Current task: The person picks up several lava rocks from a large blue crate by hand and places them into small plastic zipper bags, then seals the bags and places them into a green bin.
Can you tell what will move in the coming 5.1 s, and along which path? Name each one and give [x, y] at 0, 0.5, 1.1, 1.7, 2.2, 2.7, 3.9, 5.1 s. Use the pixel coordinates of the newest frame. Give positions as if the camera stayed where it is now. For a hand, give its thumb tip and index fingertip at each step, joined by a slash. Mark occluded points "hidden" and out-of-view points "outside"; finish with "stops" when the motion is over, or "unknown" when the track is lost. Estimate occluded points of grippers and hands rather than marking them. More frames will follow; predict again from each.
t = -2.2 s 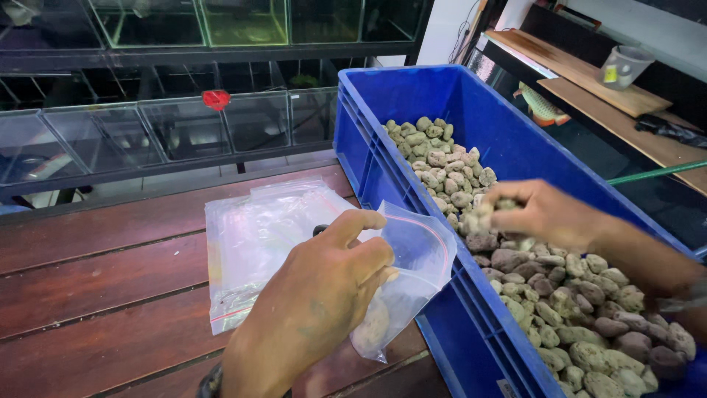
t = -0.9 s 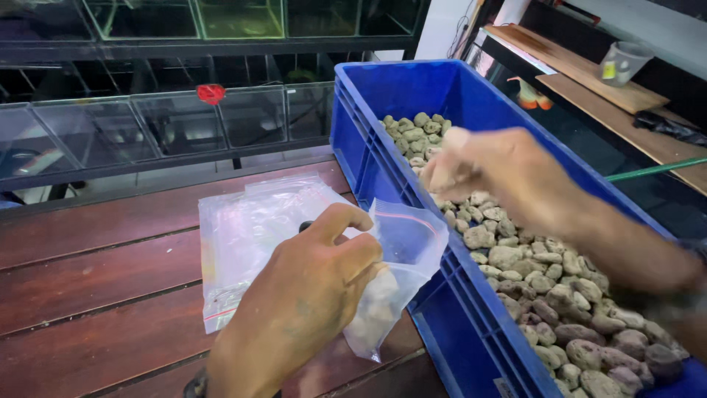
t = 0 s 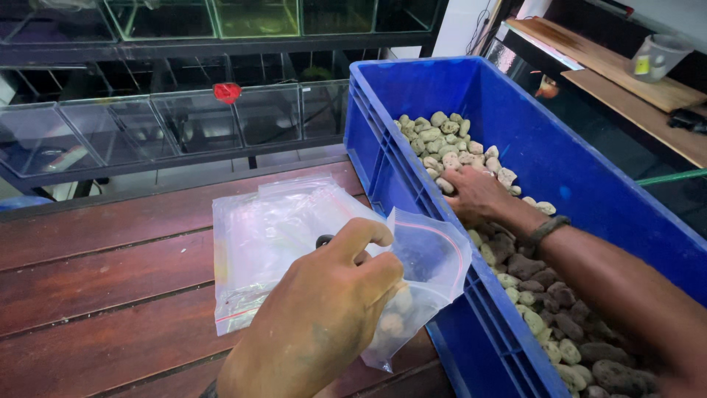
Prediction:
clear zipper bag with red seal (first): [413, 285] [412, 289] [409, 287] [397, 305] [368, 308] [327, 302] [258, 299] [256, 306]
handful of lava rocks (second): [460, 188] [460, 199] [474, 143] [407, 251] hidden hidden hidden hidden
left hand: [379, 282]/[372, 297] [385, 282]/[377, 294] [381, 279]/[374, 293] [382, 275]/[386, 280] [328, 314]/[349, 274] [218, 285]/[230, 288] [251, 350]/[234, 300] [229, 298]/[231, 279]
right hand: [434, 195]/[450, 190] [440, 199]/[444, 197] [451, 134]/[444, 130] [397, 220]/[383, 238] [393, 300]/[408, 314] [410, 261]/[403, 260] [273, 377]/[274, 266] [280, 275]/[285, 256]

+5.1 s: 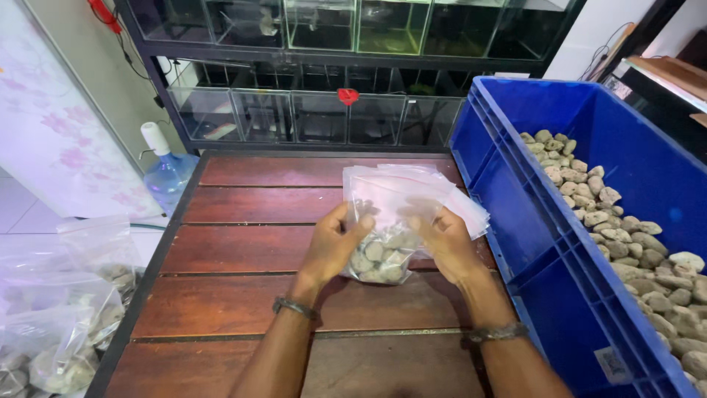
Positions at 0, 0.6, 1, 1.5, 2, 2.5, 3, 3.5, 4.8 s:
clear zipper bag with red seal (first): [386, 234] [384, 229] [384, 230] [383, 231] [385, 233] [389, 232] [391, 233] [375, 242] outside
left hand: [376, 218]/[373, 210] [369, 195]/[369, 195] [372, 192]/[370, 191] [374, 195]/[372, 193] [388, 192]/[390, 189] [334, 188]/[332, 184] [389, 192]/[390, 189] [383, 197]/[384, 199] outside
right hand: [405, 217]/[409, 207] [418, 195]/[418, 194] [418, 195]/[420, 190] [399, 199]/[391, 198] [399, 197]/[390, 198] [410, 196]/[403, 197] [425, 199]/[420, 198] [420, 214]/[419, 175] outside

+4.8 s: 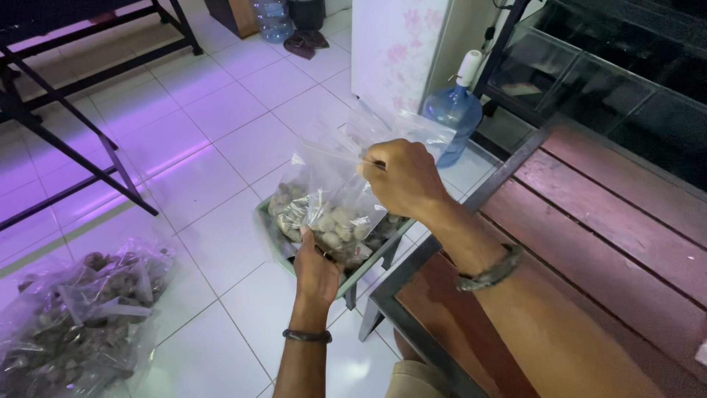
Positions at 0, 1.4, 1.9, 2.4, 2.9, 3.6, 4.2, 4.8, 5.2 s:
clear zipper bag with red seal (first): [335, 208] [527, 234] stops
left hand: [308, 220]/[326, 215] [674, 304]/[664, 308] outside outside outside outside outside outside outside
right hand: [372, 166]/[372, 178] [696, 269]/[678, 272] outside outside outside outside outside outside outside

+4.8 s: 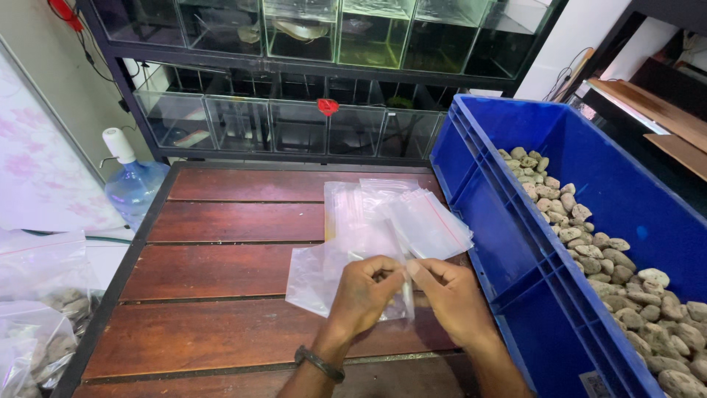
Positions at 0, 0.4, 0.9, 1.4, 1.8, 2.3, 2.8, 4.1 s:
clear zipper bag with red seal (second): [348, 276] [352, 276] [356, 271] [357, 266] [353, 268] [349, 271] [353, 270] [413, 224]
left hand: [405, 271]/[408, 277] [418, 283]/[414, 291] [411, 274]/[410, 285] [406, 284]/[398, 289] [399, 259]/[383, 281] [396, 262]/[393, 277] [396, 262]/[393, 277] [413, 206]/[389, 198]
right hand: [410, 266]/[397, 267] [415, 269]/[405, 277] [422, 263]/[414, 278] [418, 270]/[411, 268] [405, 264]/[403, 268] [403, 267]/[398, 270] [408, 266]/[402, 274] [469, 176]/[441, 175]

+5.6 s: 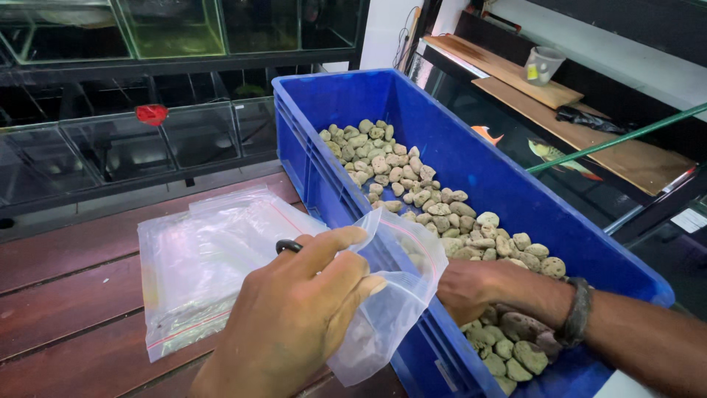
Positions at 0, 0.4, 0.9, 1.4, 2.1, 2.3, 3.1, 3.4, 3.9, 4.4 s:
clear zipper bag with red seal (second): [389, 296] [393, 302] [394, 298] [388, 299] [373, 315] [372, 307] [384, 294] [386, 296] [381, 298] [370, 296]
handful of lava rocks (third): hidden hidden [462, 306] [478, 189] [382, 234] [380, 240] hidden hidden hidden hidden
left hand: [373, 282]/[344, 286] [379, 291]/[356, 287] [376, 288]/[358, 287] [384, 276]/[358, 277] [373, 256]/[350, 270] [375, 260]/[352, 272] [378, 276]/[355, 281] [404, 310]/[377, 293] [364, 286]/[369, 265] [320, 290]/[343, 280]
right hand: [423, 326]/[411, 310] [417, 311]/[409, 311] [432, 305]/[417, 301] [454, 199]/[451, 182] [364, 209]/[361, 223] [365, 205]/[361, 224] [467, 274]/[460, 236] [471, 292]/[446, 235] [469, 279]/[468, 254] [473, 274]/[465, 250]

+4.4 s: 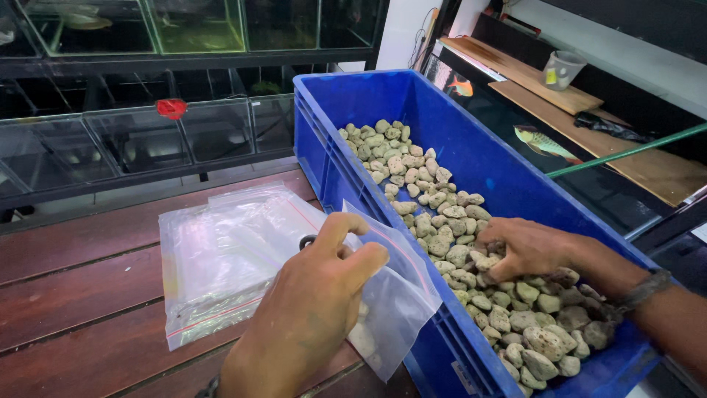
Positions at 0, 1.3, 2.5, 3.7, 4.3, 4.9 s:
clear zipper bag with red seal (second): [391, 294] [403, 303] [402, 313] [412, 303] stops
handful of lava rocks (fourth): [486, 259] [478, 258] [412, 247] hidden hidden hidden
left hand: [341, 286]/[365, 277] [369, 283]/[385, 289] [360, 287]/[378, 285] [359, 294]/[376, 297] [365, 298]/[380, 300] [356, 299]/[378, 298]
right hand: [489, 278]/[481, 254] [474, 272]/[462, 259] [404, 263]/[401, 263] [480, 298]/[452, 248] [482, 298]/[447, 260] [481, 284]/[451, 263]

